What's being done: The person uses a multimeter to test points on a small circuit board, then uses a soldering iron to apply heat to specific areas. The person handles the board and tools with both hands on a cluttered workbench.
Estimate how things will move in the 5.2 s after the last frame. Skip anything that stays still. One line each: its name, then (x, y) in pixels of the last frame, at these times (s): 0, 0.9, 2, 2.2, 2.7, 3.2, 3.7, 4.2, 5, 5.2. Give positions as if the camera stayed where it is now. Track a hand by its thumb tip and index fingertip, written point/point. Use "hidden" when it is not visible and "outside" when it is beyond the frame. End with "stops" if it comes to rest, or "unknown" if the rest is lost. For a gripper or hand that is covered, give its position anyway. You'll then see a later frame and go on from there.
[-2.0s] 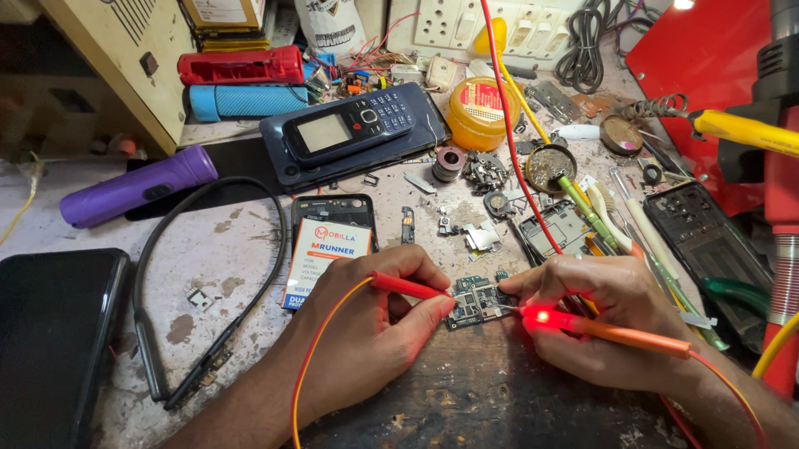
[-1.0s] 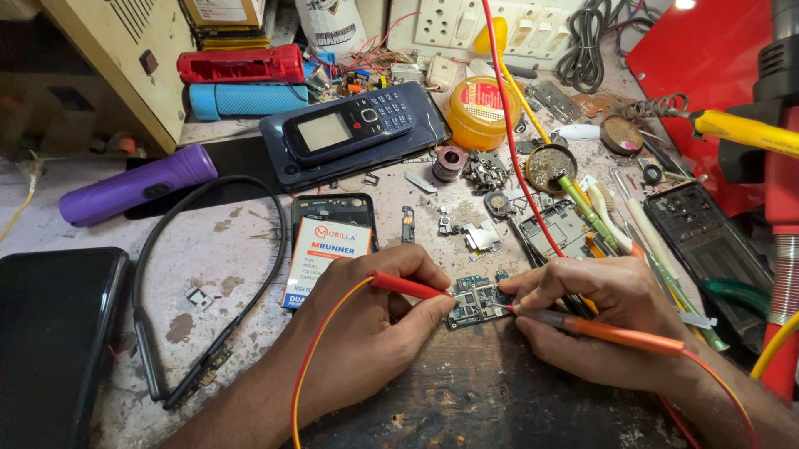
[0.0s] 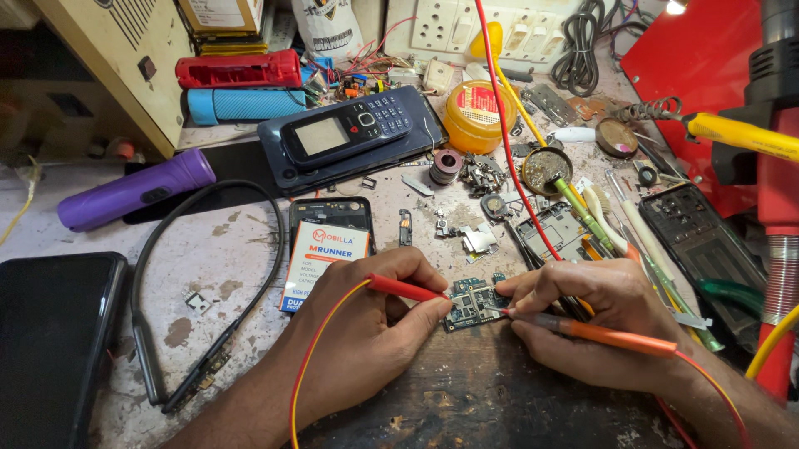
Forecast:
right hand: (524, 327)/(535, 316) (516, 320)/(529, 310) (522, 314)/(533, 307) (527, 315)/(535, 305) (522, 319)/(530, 309) (522, 325)/(531, 310) (526, 321)/(535, 313) (522, 328)/(534, 315) (529, 315)/(537, 298) (540, 320)/(540, 306)

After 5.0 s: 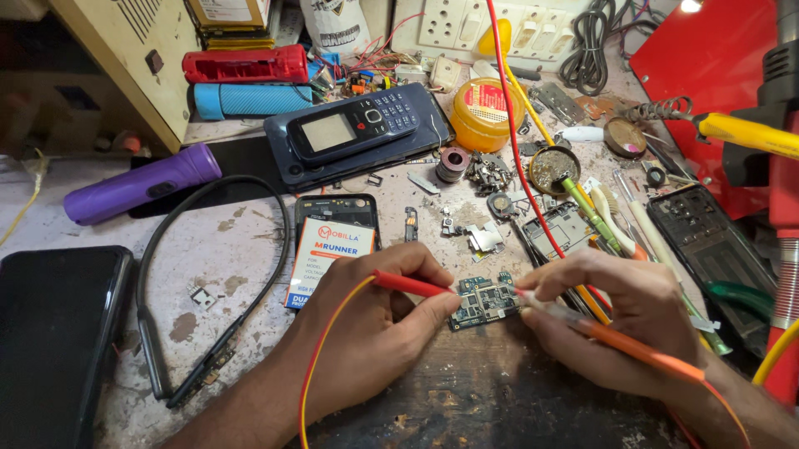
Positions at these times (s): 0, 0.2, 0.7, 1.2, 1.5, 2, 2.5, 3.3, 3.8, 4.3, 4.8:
red test probe: (415, 286) (411, 279) (420, 291) (419, 292) (417, 292) (419, 291) (420, 291) (420, 292) (421, 291) (429, 306) (422, 302)
orange test probe with LED: (607, 334) (611, 344) (602, 356) (588, 361) (586, 333) (581, 329) (581, 330) (580, 328) (581, 314) (571, 315) (568, 332)
left hand: (458, 302)/(447, 293) (452, 299)/(440, 300) (459, 309)/(445, 301) (456, 308)/(445, 299) (456, 306)/(445, 297) (455, 306)/(444, 297) (455, 310)/(442, 300) (455, 310)/(442, 301) (455, 310)/(444, 298) (461, 328)/(453, 314) (461, 318)/(455, 308)
right hand: (535, 312)/(542, 295) (546, 317)/(546, 302) (529, 342)/(526, 326) (518, 348)/(526, 337) (517, 338)/(515, 321) (514, 336)/(511, 319) (515, 339)/(512, 322) (517, 342)/(507, 315) (518, 324)/(507, 304) (511, 326)/(503, 307) (505, 332)/(500, 288)

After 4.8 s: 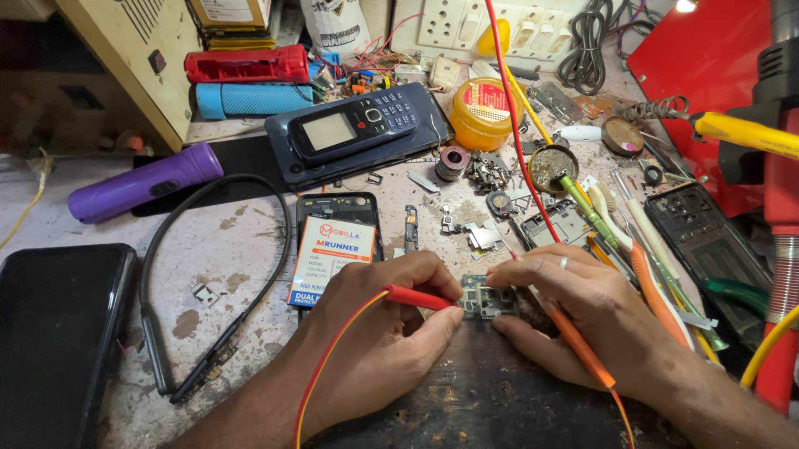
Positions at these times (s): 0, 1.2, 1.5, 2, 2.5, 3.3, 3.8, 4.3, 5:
red test probe: (422, 299) (418, 293) (418, 292) (417, 292) (418, 292) (420, 293) (421, 293) (407, 275) (408, 279)
orange test probe with LED: (567, 328) (571, 334) (572, 332) (572, 332) (573, 332) (572, 333) (573, 332) (629, 312) (580, 318)
left hand: (461, 315)/(456, 305) (456, 310)/(446, 300) (453, 311)/(445, 301) (456, 309)/(445, 299) (454, 311)/(446, 301) (454, 312)/(446, 302) (456, 308)/(449, 301) (449, 288)/(440, 286) (444, 291)/(436, 283)
right hand: (505, 328)/(500, 285) (513, 326)/(502, 304) (515, 325)/(504, 302) (518, 327)/(503, 300) (516, 327)/(503, 303) (516, 324)/(504, 302) (517, 323)/(504, 299) (553, 278)/(545, 270) (512, 331)/(518, 285)

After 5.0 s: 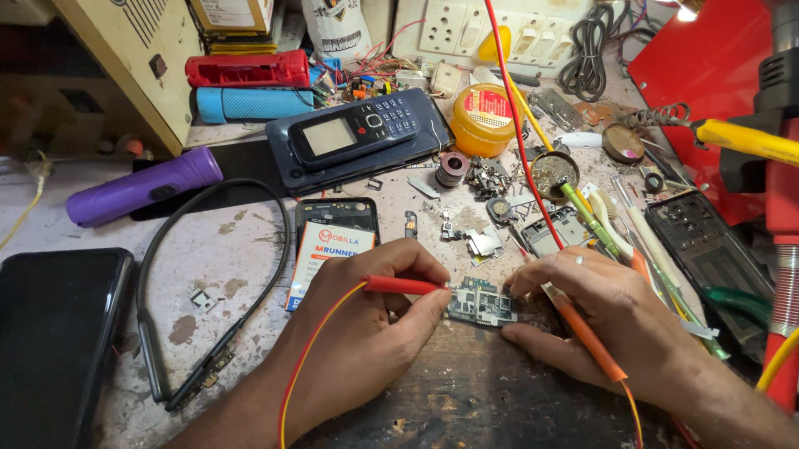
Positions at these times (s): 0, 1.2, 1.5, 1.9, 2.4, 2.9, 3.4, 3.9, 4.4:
small green circuit board: (481, 303) (485, 312) (485, 312) (485, 312) (485, 312) (490, 326) (483, 334) (472, 334) (475, 344)
red test probe: (407, 286) (368, 245) (449, 304) (392, 277) (274, 200) (284, 235) stops
orange test probe with LED: (579, 326) (590, 305) (549, 335) (420, 284) (323, 206) (285, 228) stops
yellow soldering iron: (729, 135) (729, 135) (729, 135) (729, 135) (729, 135) outside (709, 187) outside hidden
left hand: (444, 298)/(436, 290) (359, 261)/(412, 162) (475, 349)/(503, 210) (403, 242)/(449, 187) (257, 153)/(344, 133) (480, 349)/(459, 286) (503, 376)/(450, 297) (480, 380)/(470, 251) (481, 381)/(464, 222)
right hand: (511, 338)/(517, 293) (563, 275)/(565, 242) (550, 290)/(543, 262) (512, 297)/(545, 238) (687, 171)/(748, 132) outside (701, 168)/(705, 180) outside outside

